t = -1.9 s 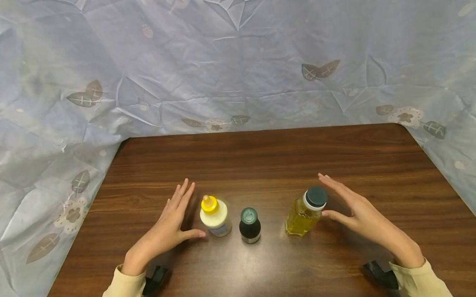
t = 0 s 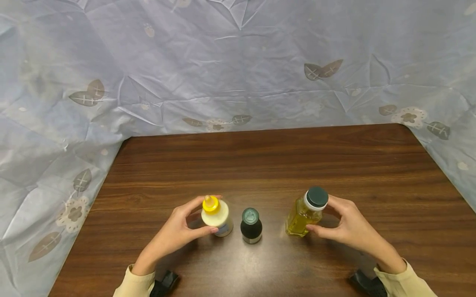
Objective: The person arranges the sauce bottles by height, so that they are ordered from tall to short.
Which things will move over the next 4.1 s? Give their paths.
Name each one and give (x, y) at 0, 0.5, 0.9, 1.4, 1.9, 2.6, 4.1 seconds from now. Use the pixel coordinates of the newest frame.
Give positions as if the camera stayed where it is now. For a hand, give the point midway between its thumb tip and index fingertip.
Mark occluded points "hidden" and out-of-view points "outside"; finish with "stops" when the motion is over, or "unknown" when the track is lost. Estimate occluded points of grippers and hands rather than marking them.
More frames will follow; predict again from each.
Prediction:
tall yellow oil bottle: (306, 214) (293, 200) (269, 182) (228, 161) (211, 153) stops
right hand: (306, 216) (293, 201) (269, 182) (228, 159) (211, 150) (209, 152) (246, 183)

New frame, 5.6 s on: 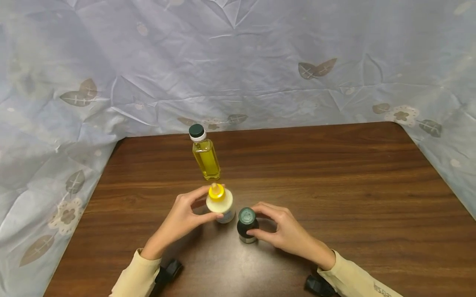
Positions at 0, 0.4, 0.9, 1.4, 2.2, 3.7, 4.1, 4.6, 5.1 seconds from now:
white squeeze bottle with yellow cap: (220, 204) (240, 180) (264, 161) (263, 158) stops
small dark sauce bottle: (248, 225) (248, 226) (247, 226) (248, 226) (248, 225) (307, 159) stops
left hand: (222, 202) (242, 178) (266, 157) (266, 154) stops

